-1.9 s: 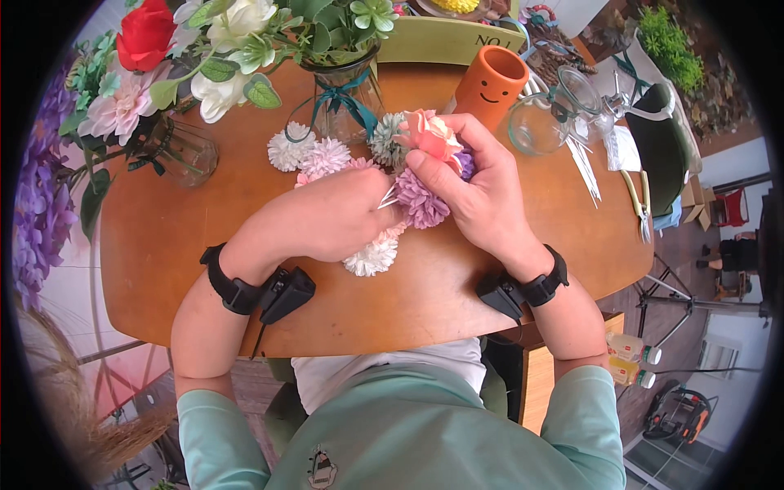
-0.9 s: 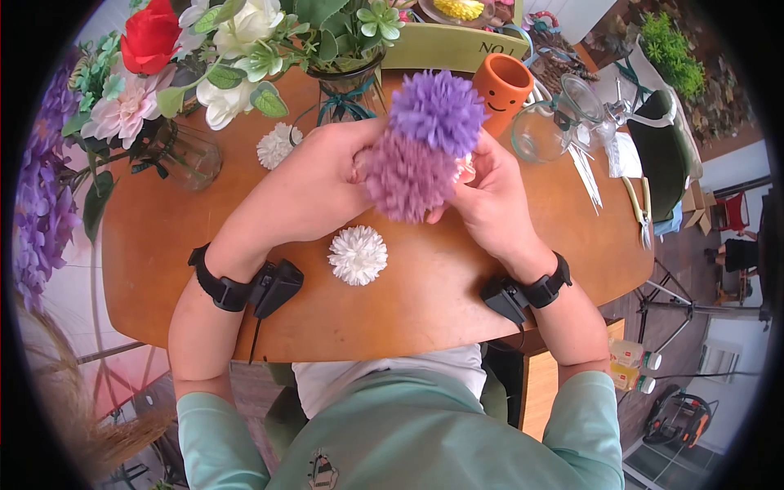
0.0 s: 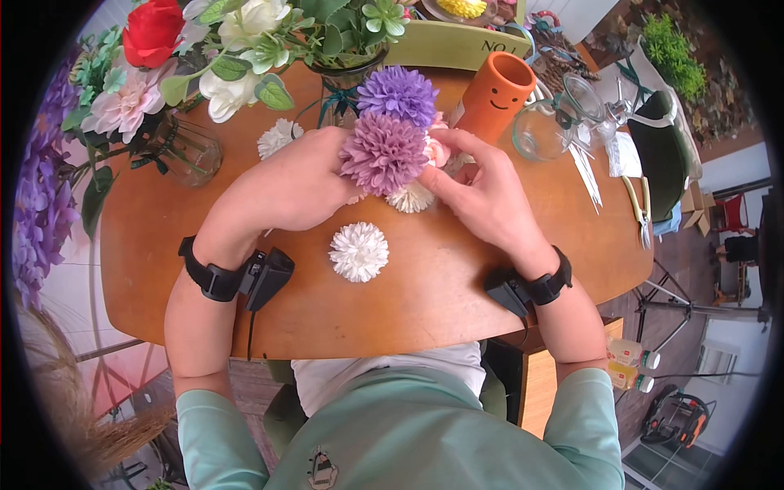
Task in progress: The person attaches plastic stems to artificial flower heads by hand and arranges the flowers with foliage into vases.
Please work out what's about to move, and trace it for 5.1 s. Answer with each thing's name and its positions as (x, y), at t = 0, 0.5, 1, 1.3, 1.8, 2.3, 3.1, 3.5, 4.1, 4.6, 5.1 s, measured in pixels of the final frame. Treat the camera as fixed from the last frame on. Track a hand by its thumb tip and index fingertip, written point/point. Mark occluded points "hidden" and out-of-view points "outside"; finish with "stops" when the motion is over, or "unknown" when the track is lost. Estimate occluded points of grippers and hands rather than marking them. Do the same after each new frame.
purple pompom flower: (397, 97) (428, 166) (486, 144) (482, 136) (458, 138) (470, 142) (427, 185) stops
mauve pompom flower: (383, 154) (430, 207) (484, 167) (484, 166) (476, 158) (485, 165) (416, 234) stops
peach pompom flower: hidden hidden hidden (330, 130) (398, 179) (356, 166) (367, 156) (389, 155) (395, 117) (391, 126) (381, 142)
few white plastic stems: hidden hidden (413, 183) (410, 175) (426, 183) (412, 141) (425, 134) (457, 152) (423, 183) (419, 190) (475, 156)
left hand: (378, 179)/(393, 166) (374, 216)/(369, 197) (392, 196)/(377, 185) (351, 159)/(334, 166) (420, 201)/(407, 206) (359, 173)/(361, 172) (396, 170)/(384, 170) (423, 165)/(422, 155) (391, 94)/(424, 108) (425, 121)/(420, 123) (397, 166)/(382, 115)
right hand: (435, 155)/(435, 149) (392, 234)/(402, 142) (443, 177)/(446, 134) (452, 153)/(456, 121) (431, 164)/(440, 133) (443, 164)/(447, 131) (407, 194)/(418, 148) (467, 133)/(439, 133) (396, 201)/(413, 209) (410, 199)/(409, 235) (467, 145)/(454, 179)

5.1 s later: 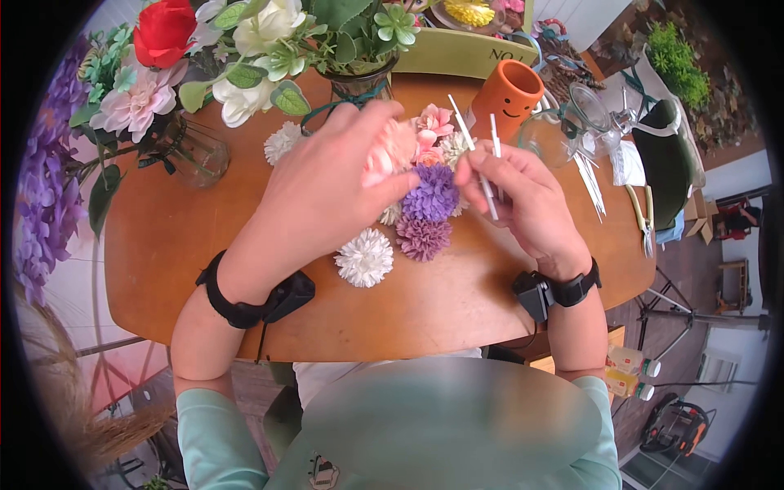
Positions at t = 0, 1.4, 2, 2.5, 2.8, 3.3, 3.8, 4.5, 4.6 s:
peach pompom flower: (390, 149) (399, 129) stops
few white plastic stems: (481, 165) (467, 230) (456, 214) (439, 195) (457, 193) (587, 171) (576, 174) hidden hidden
left hand: (405, 174)/(391, 123) (457, 272)/(503, 135) (445, 244)/(488, 151) (436, 232)/(464, 125) (439, 240)/(482, 123) (454, 205)/(496, 100) (449, 199)/(488, 94) (374, 196)/(384, 122) (339, 223)/(346, 145)
right hand: (474, 154)/(461, 187) (472, 161)/(448, 184) (459, 175)/(462, 204) (435, 192)/(407, 197) (449, 196)/(432, 200) (592, 178)/(595, 188) (581, 195)/(596, 196) (597, 168)/(604, 177) (601, 159)/(609, 176)

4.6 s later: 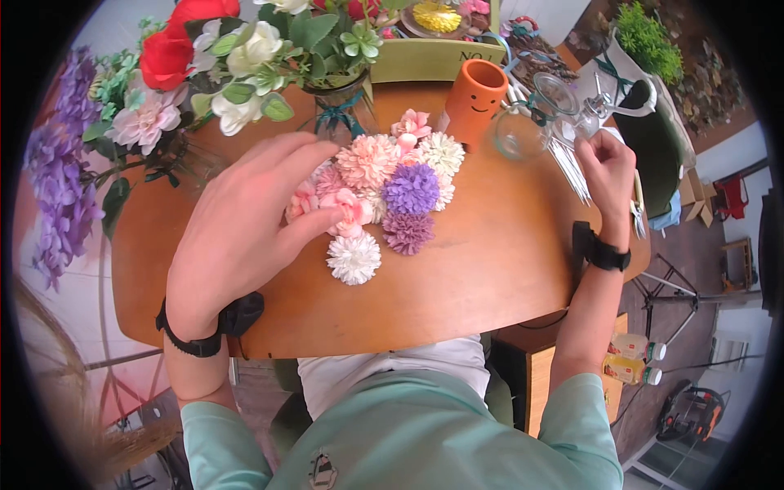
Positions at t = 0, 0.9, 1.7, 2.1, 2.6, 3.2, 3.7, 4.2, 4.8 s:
red and white rose bouquet: (272, 54) (272, 54) (288, 18) (164, 8) (205, 204) (234, 245) (243, 233) stops
purple hydrangea bouquet: (104, 137) (104, 137) (104, 137) (104, 137) (104, 137) (104, 137) (104, 137) (105, 112) hidden
white pompom flower: (354, 257) (354, 257) (354, 257) (363, 222) (374, 226) stops
left hand: (324, 216)/(326, 148) (302, 167)/(271, 115) (345, 44)/(343, 31) outside (198, 260)/(186, 228) (228, 285)/(217, 231) (161, 172)/(160, 159) (170, 132)/(167, 123) (46, 218)/(51, 202)
right hand: (576, 143)/(586, 159) (394, 202)/(381, 153) (359, 274)/(331, 209) (371, 241)/(345, 199) (372, 236)/(350, 197) (346, 274)/(306, 237) (350, 247)/(337, 196) (354, 247)/(342, 197) (359, 245)/(345, 199)

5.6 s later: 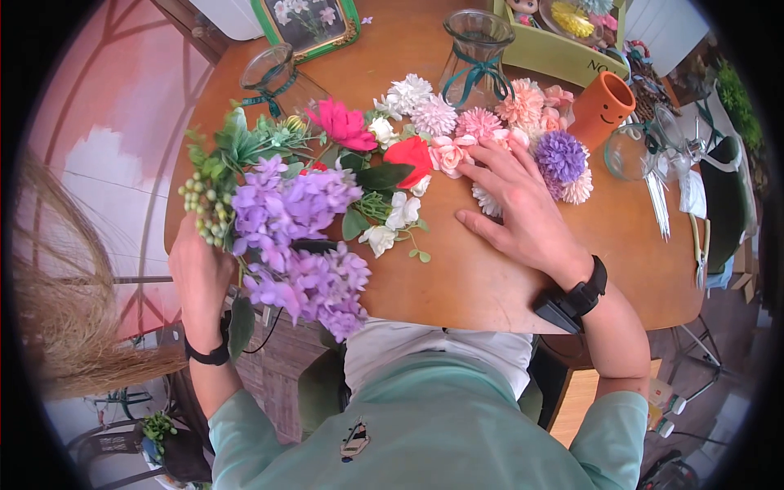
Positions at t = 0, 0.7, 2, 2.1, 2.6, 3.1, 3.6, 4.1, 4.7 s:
purple hydrangea bouquet: (276, 220) (264, 181) (253, 163) stops
glass vase with teal ribbon: (282, 86) (282, 86) (381, 50) (389, 55) (382, 56) stops
white pompom flower: (486, 198) (486, 198) (486, 198) (486, 198) (486, 198) (486, 198) (480, 250) (492, 255) (482, 216)
pink rose head: (513, 159) (513, 159) (513, 159) (513, 159) (513, 159) (513, 159) (518, 212) (529, 241) (529, 241)
pink rose head: (451, 154) (451, 154) (451, 154) (451, 154) (451, 154) (451, 154) (451, 154) (451, 154) (441, 167)
pink rose head: (557, 98) (557, 98) (557, 98) (557, 98) (566, 101) (557, 123) (550, 142) (534, 146) (525, 136)
left hand: (219, 239)/(214, 206) (224, 163)/(228, 154) (378, 41)/(380, 3) (387, 47)/(392, 7) (554, 134)/(568, 105) (560, 123)/(566, 101) (544, 126)/(557, 125) (482, 287)/(511, 244) (490, 159)/(457, 109)
right hand: (470, 214)/(467, 166) (474, 216)/(469, 172) (544, 177)/(549, 152) (543, 178)/(548, 153) (571, 154)/(573, 145) (568, 161)/(573, 156) (576, 154)/(576, 140) (570, 158)/(556, 143) (547, 160)/(548, 145)

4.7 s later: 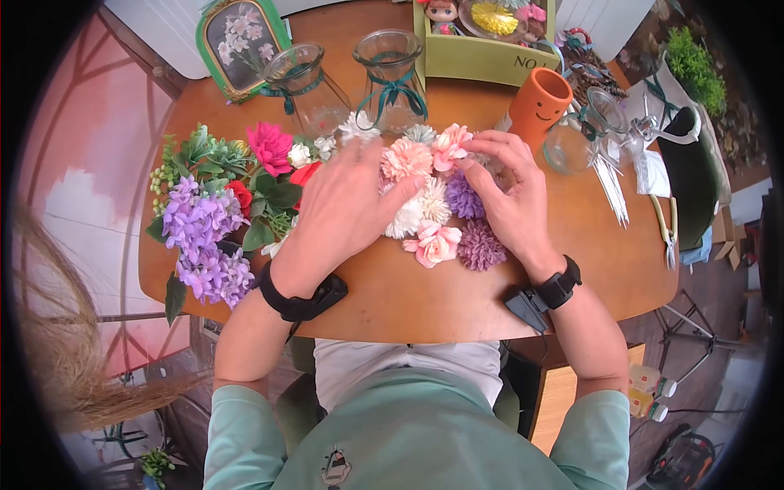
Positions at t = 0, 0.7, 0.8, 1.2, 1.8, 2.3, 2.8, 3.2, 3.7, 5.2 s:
bundle of white plastic stems: (611, 190) (611, 190) (611, 190) (611, 190) (611, 190) (611, 190) (605, 175) (601, 212) (556, 216) (553, 197)
pink rose head: (353, 193) (344, 204) (343, 206) (366, 168) hidden hidden hidden hidden hidden (362, 161)
pink rose head: (451, 146) (441, 155) (438, 136) stops
left hand: (407, 176)/(372, 131) (365, 190)/(356, 148) (344, 227)/(346, 190) (369, 219)/(374, 172) (415, 248)/(438, 190) (410, 251)/(428, 201) (407, 243)/(424, 199) (406, 242)/(423, 201) (401, 244)/(424, 200) (400, 236)/(434, 212)
right hand: (465, 167)/(467, 151) (443, 185)/(451, 137) (449, 194)/(456, 134) (431, 230)/(426, 173) (494, 167)/(498, 157) (600, 182)/(608, 156) (606, 181)/(613, 170) (600, 193)/(608, 196) (549, 214)/(556, 206) (550, 184)/(554, 178)

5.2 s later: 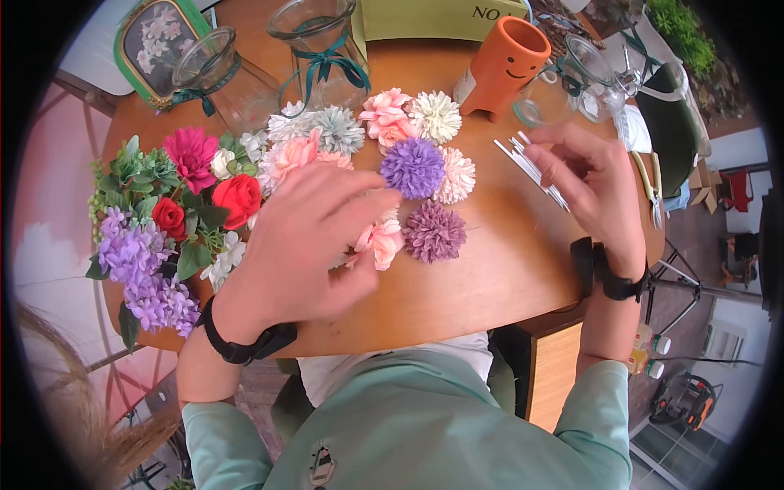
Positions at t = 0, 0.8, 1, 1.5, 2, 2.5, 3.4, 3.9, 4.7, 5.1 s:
cream pompom flower: hidden (342, 152) (345, 158) (335, 175) (342, 176) (343, 177) (342, 176) (343, 177) (345, 178) (349, 182)
single white plastic stem: hidden (398, 164) (390, 188) (380, 192) (380, 192) (381, 195) (414, 168) (431, 153) (431, 165) (423, 177)
left hand: (353, 240)/(388, 208) (318, 171)/(339, 136) (311, 166)/(342, 131) (330, 162)/(345, 150) (328, 160)/(355, 158) (332, 163)/(356, 156) (331, 163)/(352, 154) (333, 165)/(354, 153) (336, 165)/(355, 154) (339, 168)/(361, 164)
right hand: (529, 154)/(533, 146) (412, 191)/(401, 180) (407, 204)/(396, 192) (400, 211)/(390, 202) (403, 210)/(391, 202) (404, 209)/(392, 201) (416, 200)/(417, 184) (447, 141)/(429, 161) (439, 172)/(425, 159) (431, 183)/(414, 168)

